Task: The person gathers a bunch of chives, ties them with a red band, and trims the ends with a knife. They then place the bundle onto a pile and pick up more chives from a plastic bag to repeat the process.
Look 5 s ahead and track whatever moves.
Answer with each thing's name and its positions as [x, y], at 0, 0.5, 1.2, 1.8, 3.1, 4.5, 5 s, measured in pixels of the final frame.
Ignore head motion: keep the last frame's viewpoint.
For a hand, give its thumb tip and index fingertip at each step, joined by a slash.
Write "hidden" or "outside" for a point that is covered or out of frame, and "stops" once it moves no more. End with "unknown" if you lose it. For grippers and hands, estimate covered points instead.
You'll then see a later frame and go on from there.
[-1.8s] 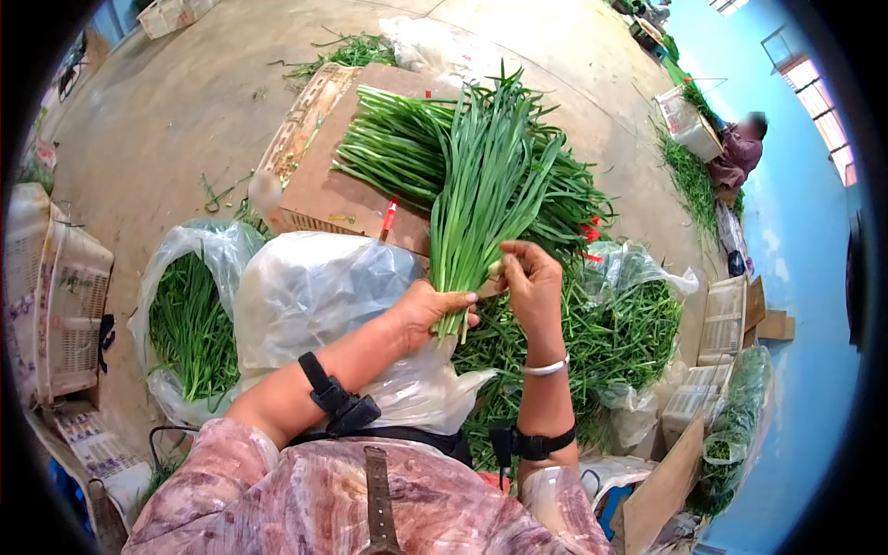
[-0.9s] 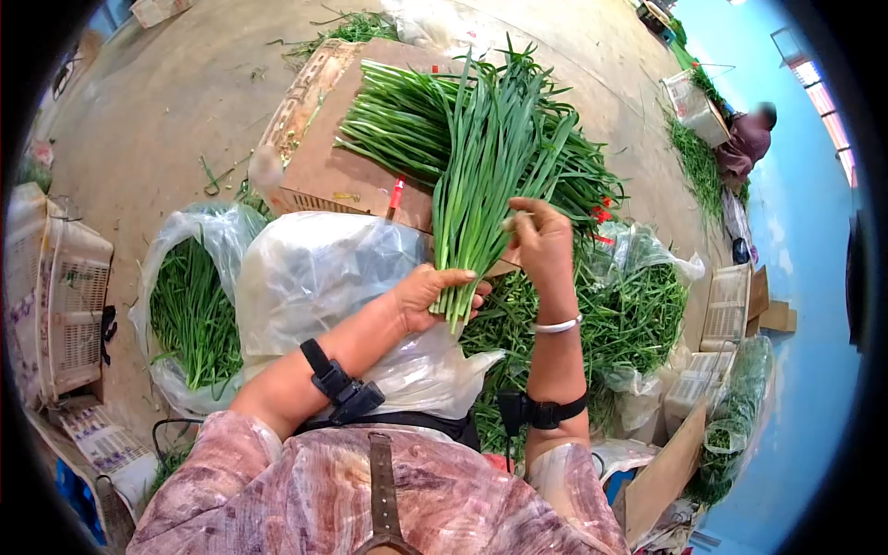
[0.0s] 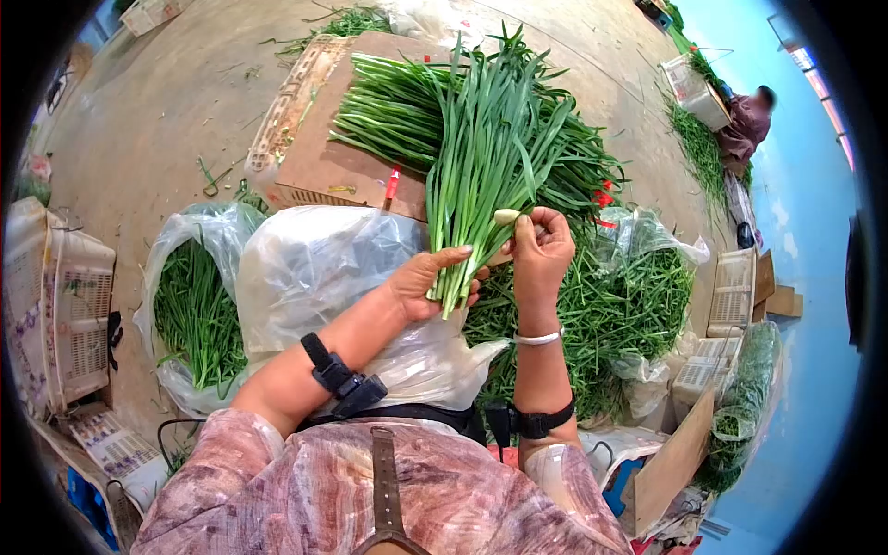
handful of green chives: [483, 166] [485, 161] [523, 233] [620, 107] [647, 284] [459, 339] [530, 189]
left hand: [465, 245]/[482, 251] [474, 252]/[472, 259] [466, 349]/[475, 355] [631, 158]/[595, 74] [524, 292]/[565, 215] [331, 314]/[335, 309] [395, 165]/[425, 115]
right hand: [521, 211]/[527, 211] [617, 301]/[623, 285] [538, 269]/[475, 216] [508, 179]/[524, 126] [604, 247]/[617, 223] [370, 358]/[384, 258] [486, 175]/[490, 158]

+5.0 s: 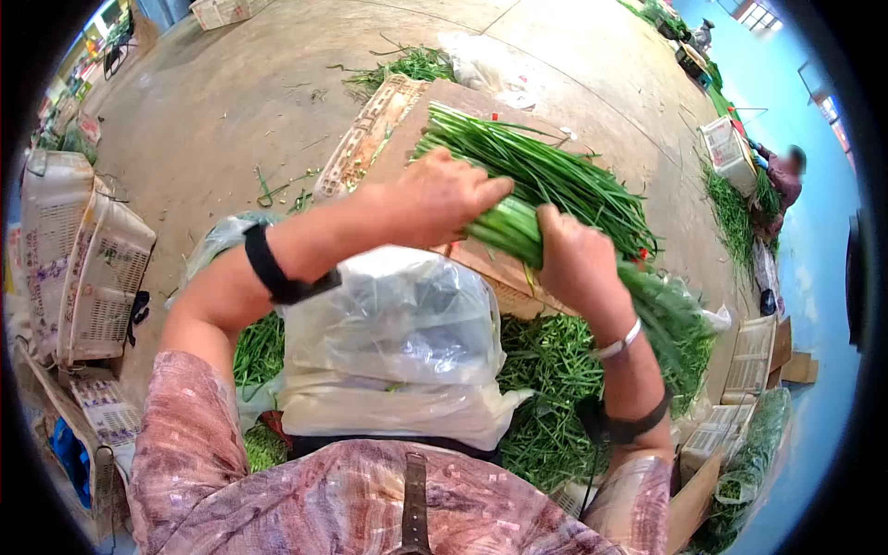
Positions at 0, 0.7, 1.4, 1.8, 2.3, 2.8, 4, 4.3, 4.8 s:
handful of green chives: [583, 257] [550, 158] hidden hidden hidden hidden hidden hidden hidden
large bunch of green chives: [541, 173] [541, 173] [528, 189] [518, 195] [521, 204] [527, 198] [525, 185] [534, 202] [541, 201]
red band: [448, 250] [448, 250] [460, 215] [460, 219] [460, 219] [460, 219] [461, 214] [463, 205] [465, 212]
left hand: [472, 220]/[505, 181] [510, 140]/[489, 130] [461, 185]/[484, 129] [459, 188]/[483, 128] [445, 197]/[497, 133] [469, 171]/[504, 123] [458, 188]/[483, 143] [467, 187]/[484, 150] [467, 189]/[491, 145]
right hand: [547, 240]/[552, 226] [504, 167]/[505, 156] [496, 116]/[502, 117] [478, 157]/[495, 148] [478, 171]/[492, 140] [476, 174]/[485, 145] [506, 113]/[509, 114] [492, 143]/[491, 142] [466, 243]/[462, 228]

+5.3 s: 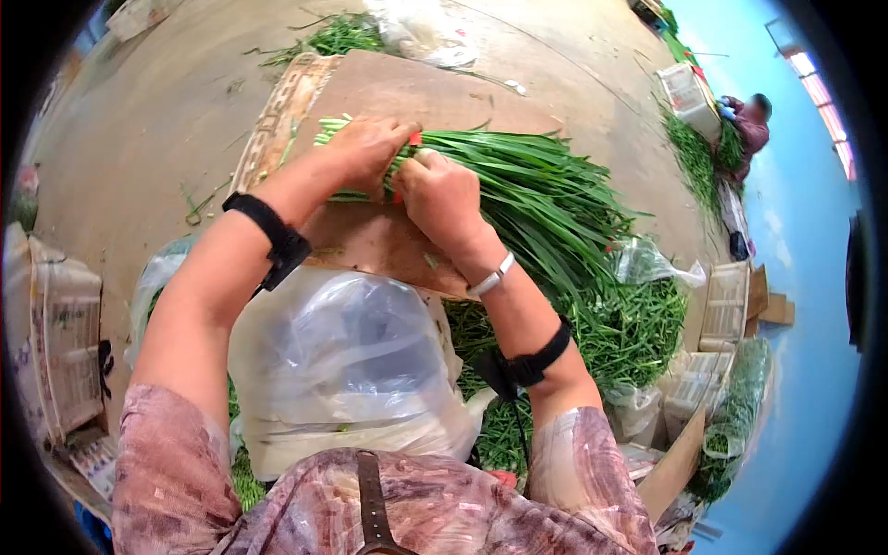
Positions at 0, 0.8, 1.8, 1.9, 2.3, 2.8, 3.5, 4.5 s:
large bunch of green chives: [502, 187] [489, 191] [487, 192] [482, 193] [487, 185] [482, 183] [483, 193] [471, 195]
red band: [400, 194] [397, 185] [403, 191] [400, 192] [400, 186] [403, 175] [400, 193] [399, 196]
left hand: [379, 189]/[415, 128] [379, 204]/[402, 148] [408, 155]/[414, 148] [401, 152]/[409, 145] [391, 154]/[399, 147] [395, 139]/[400, 139] [384, 150]/[369, 118] [400, 159]/[356, 121]
right hand: [400, 174]/[412, 179] [405, 160]/[418, 153] [413, 158]/[419, 155] [415, 153]/[426, 153] [407, 147]/[417, 148] [415, 134]/[425, 138] [405, 144]/[409, 146] [395, 146]/[401, 140]

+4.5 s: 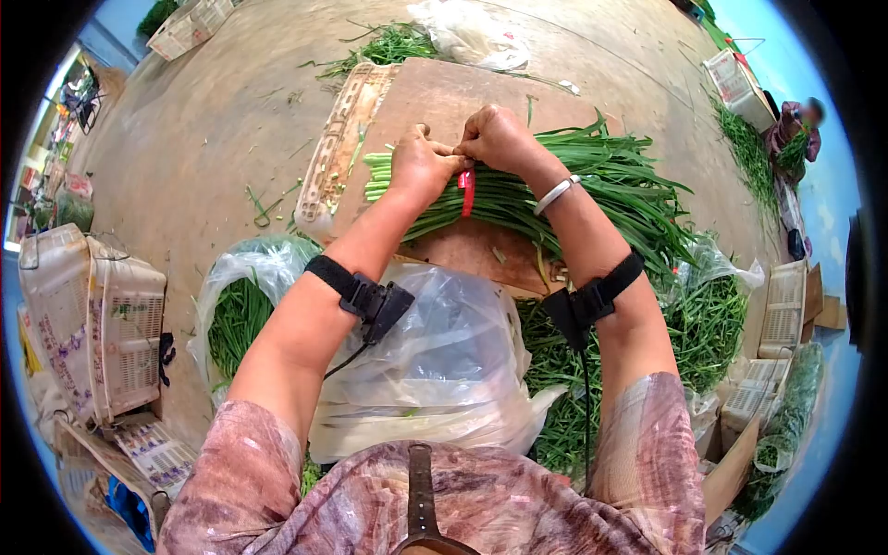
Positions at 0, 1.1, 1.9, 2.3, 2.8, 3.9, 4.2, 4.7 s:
large bunch of green chives: [534, 191] [519, 215] [509, 207] [508, 210] [498, 212] [513, 198] [499, 201] [507, 207]
small bunch of green chives: hidden hidden hidden [512, 199] [548, 174] outside [504, 51] [463, 107]
red band: [468, 191] [465, 179] [461, 173] [467, 280] [462, 183] [457, 185] [459, 182] [464, 183]
left hand: [466, 159]/[422, 124] [458, 125]/[460, 135] [461, 97]/[468, 156] [459, 100]/[468, 158] [453, 176]/[472, 128] [452, 239]/[460, 130] [444, 219]/[463, 139] [444, 224]/[468, 151]
right hand: [460, 146]/[466, 141] [477, 160]/[482, 140] [413, 211]/[412, 196] [412, 224]/[404, 185] [470, 146]/[468, 131] unknown

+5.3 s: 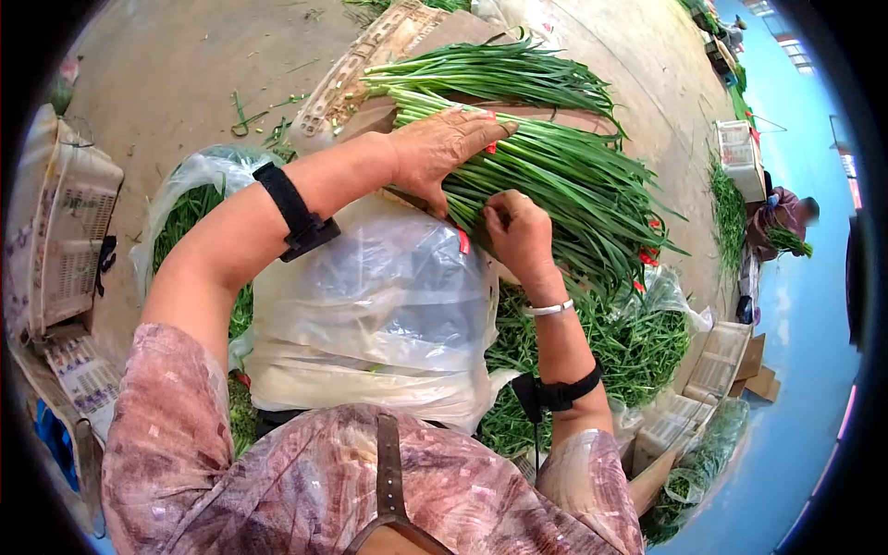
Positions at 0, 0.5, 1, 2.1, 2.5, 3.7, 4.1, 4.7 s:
large bunch of green chives: [534, 178] [536, 182] [535, 187] [542, 170] [554, 175] [551, 181] [557, 187] [556, 186]
red band: [491, 148] [493, 142] [495, 132] [484, 184] [490, 169] stops
left hand: [443, 203]/[513, 124] [460, 179]/[514, 115] [468, 125]/[516, 110] [482, 120]/[514, 108] [485, 124]/[515, 110] [496, 129]/[490, 120] [493, 126]/[488, 116] [488, 136]/[492, 110]
right hand: [487, 205]/[493, 202] [542, 301]/[544, 278] [460, 242]/[455, 230] [495, 171]/[500, 170] [505, 149]/[510, 147] [504, 134]/[509, 136] [504, 135]/[511, 134] [508, 129]/[510, 127]

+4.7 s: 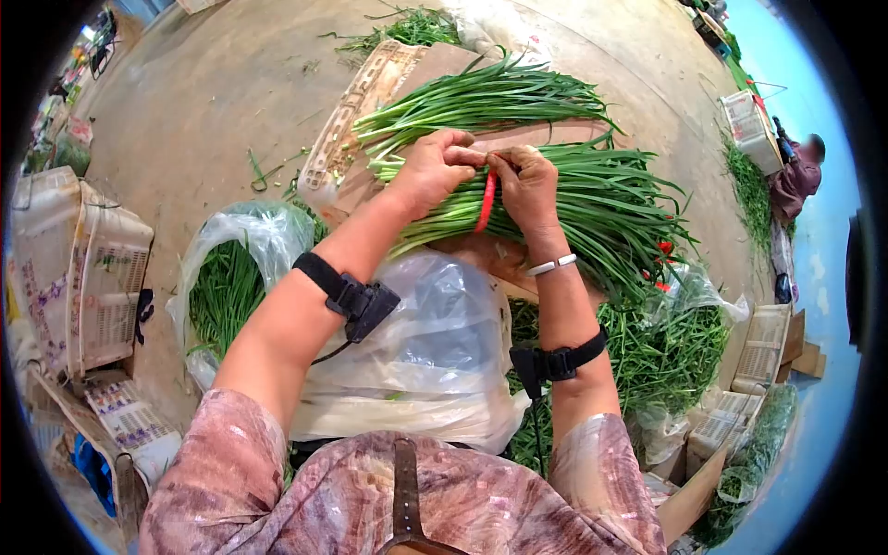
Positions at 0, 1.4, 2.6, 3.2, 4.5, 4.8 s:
large bunch of green chives: [552, 201] [534, 208] [568, 195] stops
red band: [488, 200] [496, 218] [520, 178] [521, 186] stops
left hand: [474, 166]/[475, 138] [350, 126]/[334, 107] [487, 107]/[480, 74] [502, 160]/[530, 124] [262, 82]/[257, 80] [346, 65]/[315, 42]
right hand: [493, 154]/[495, 151] [500, 184]/[500, 178] [525, 142]/[526, 141] [532, 151]/[530, 148] stops

